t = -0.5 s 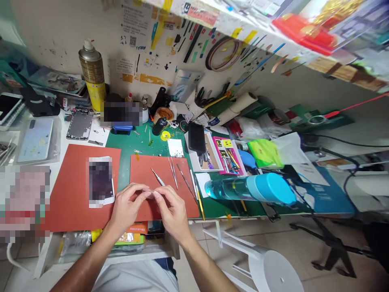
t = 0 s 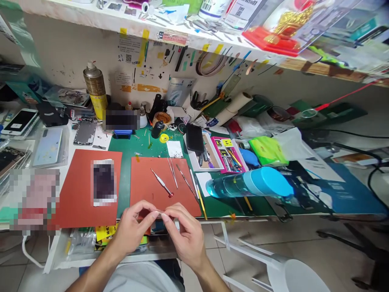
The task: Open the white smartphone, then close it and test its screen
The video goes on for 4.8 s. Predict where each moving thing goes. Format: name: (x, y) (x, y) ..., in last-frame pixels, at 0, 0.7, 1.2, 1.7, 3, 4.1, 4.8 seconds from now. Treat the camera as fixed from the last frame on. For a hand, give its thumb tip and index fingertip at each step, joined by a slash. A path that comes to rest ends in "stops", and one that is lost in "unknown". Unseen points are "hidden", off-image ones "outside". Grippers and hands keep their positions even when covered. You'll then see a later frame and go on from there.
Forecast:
white smartphone: (104, 181) (104, 181) (104, 181) (104, 181) (104, 181) (114, 189) (55, 207)
small clear plastic bag: (159, 214) (170, 258) (160, 235) (156, 234) hidden hidden hidden
left hand: (156, 213)/(156, 215) (165, 267)/(168, 260) (146, 277)/(151, 277) (136, 279)/(137, 286) unknown
right hand: (166, 218)/(163, 221) (180, 262)/(175, 264) (167, 236)/(160, 234) (164, 237)/(157, 233) (98, 217)/(115, 193) (110, 223)/(121, 202) (101, 219)/(100, 206)

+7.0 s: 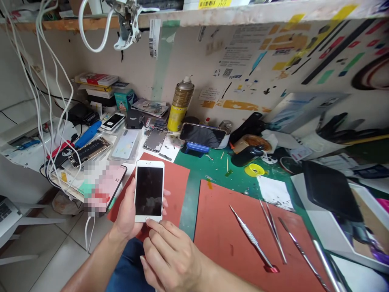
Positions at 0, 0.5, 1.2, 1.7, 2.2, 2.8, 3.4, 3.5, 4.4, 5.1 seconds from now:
left hand: (135, 178)/(164, 187) (136, 178)/(163, 186) (136, 180)/(163, 187) (135, 179)/(160, 183) (136, 179)/(161, 184) (136, 179)/(160, 183) (139, 179)/(163, 183) (138, 179)/(162, 184) (138, 179)/(162, 184) (143, 182)/(159, 180)
right hand: (144, 260)/(143, 249) (152, 250)/(150, 244) (167, 234)/(163, 232) (164, 237)/(164, 236) (164, 238)/(161, 237) (164, 244)/(159, 238) (167, 240)/(162, 233) (168, 240)/(161, 233) (165, 241)/(162, 239) (159, 220)/(158, 207)

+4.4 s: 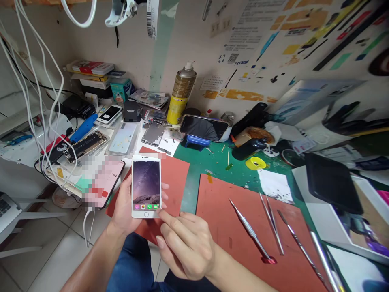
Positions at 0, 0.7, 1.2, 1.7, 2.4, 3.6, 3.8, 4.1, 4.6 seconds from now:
white smartphone: (146, 186) (152, 189) (155, 190) (155, 191) (149, 188) (151, 188) (151, 189) (153, 190) (154, 191)
left hand: (135, 174)/(161, 179) (141, 178)/(157, 175) (144, 179)/(159, 176) (143, 180)/(159, 177) (137, 175)/(163, 183) (138, 176)/(163, 179) (139, 177)/(162, 180) (142, 180)/(165, 183) (143, 179)/(166, 182)
right hand: (163, 237)/(161, 235) (157, 216)/(156, 203) (159, 206)/(160, 192) (156, 211)/(152, 198) (157, 229)/(153, 221) (161, 229)/(155, 223) (166, 223)/(160, 216) (157, 226)/(153, 218) (159, 229)/(155, 217)

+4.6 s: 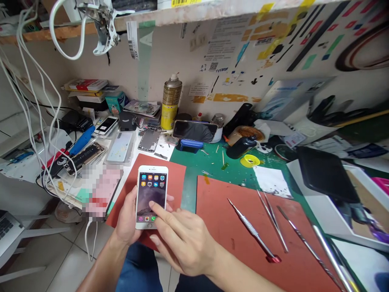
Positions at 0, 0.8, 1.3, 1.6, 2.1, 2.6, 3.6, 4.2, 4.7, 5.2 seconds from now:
left hand: (140, 186)/(163, 188) (140, 186)/(162, 186) (136, 184)/(161, 184) (136, 183)/(164, 187) (137, 183)/(163, 187) (137, 182)/(164, 190) (136, 183)/(162, 187) (136, 185)/(156, 181) (136, 184)/(156, 179) (136, 184)/(161, 185)
right hand: (158, 235)/(154, 223) (164, 229)/(161, 227) (160, 240)/(158, 232) (159, 243)/(158, 235) (158, 242)/(159, 238) (156, 242)/(157, 239) (157, 234)/(155, 234) (169, 225)/(163, 222) (166, 228)/(161, 228) (167, 240)/(166, 245)

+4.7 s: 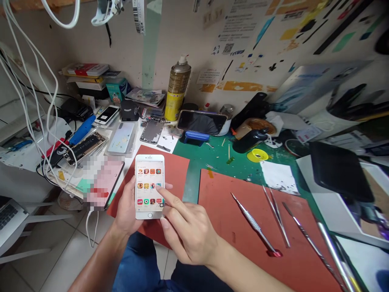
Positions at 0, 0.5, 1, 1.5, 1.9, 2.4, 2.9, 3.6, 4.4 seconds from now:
white smartphone: (150, 187) (150, 188) (152, 189) (148, 185) (149, 186) (150, 187) (157, 191) (156, 191) (152, 187)
left hand: (137, 176)/(158, 171) (137, 175)/(163, 177) (140, 176)/(163, 178) (136, 175)/(159, 173) (136, 175)/(162, 176) (138, 175)/(166, 179) (145, 180)/(163, 179) (145, 180)/(162, 178) (140, 175)/(167, 181)
right hand: (167, 220)/(162, 220) (168, 233)/(167, 237) (180, 216)/(171, 218) (168, 244)/(166, 242) (167, 242)/(166, 240) (170, 246)/(167, 245) (174, 218)/(168, 206) (173, 218)/(170, 210) (169, 238)/(165, 236)

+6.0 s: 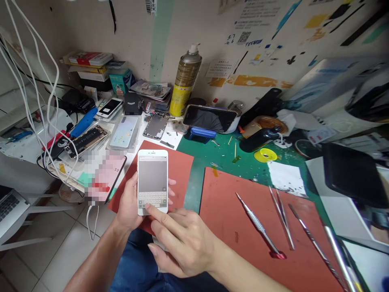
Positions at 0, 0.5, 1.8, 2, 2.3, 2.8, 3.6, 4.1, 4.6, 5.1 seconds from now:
right hand: (155, 244)/(153, 231) (163, 232)/(159, 217) (167, 234)/(161, 220) (162, 248)/(159, 234) (170, 236)/(165, 231) (163, 237)/(160, 229) (161, 237)/(157, 226) (161, 237)/(156, 226) (151, 238)/(150, 221) (162, 229)/(160, 233)

